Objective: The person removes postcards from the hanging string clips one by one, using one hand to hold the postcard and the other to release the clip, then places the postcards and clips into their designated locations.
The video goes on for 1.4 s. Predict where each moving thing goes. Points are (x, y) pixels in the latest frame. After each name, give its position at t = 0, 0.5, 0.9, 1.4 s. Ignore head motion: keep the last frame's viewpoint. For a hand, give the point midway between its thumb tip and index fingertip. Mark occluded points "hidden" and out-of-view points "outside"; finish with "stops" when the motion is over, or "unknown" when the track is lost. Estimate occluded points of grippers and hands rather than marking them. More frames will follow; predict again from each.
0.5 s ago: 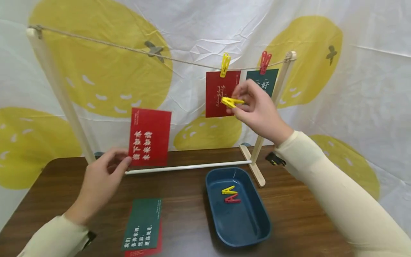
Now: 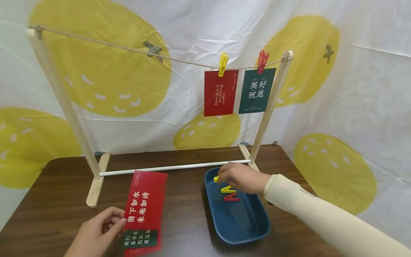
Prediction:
red postcard with two lines of Chinese text: (146, 201) (143, 227) stops
yellow clothespin: (217, 178) (211, 190) (216, 192) (217, 190)
left hand: (130, 211) (128, 234) (132, 226) (160, 176)
right hand: (218, 178) (212, 193) (214, 191) (210, 155)

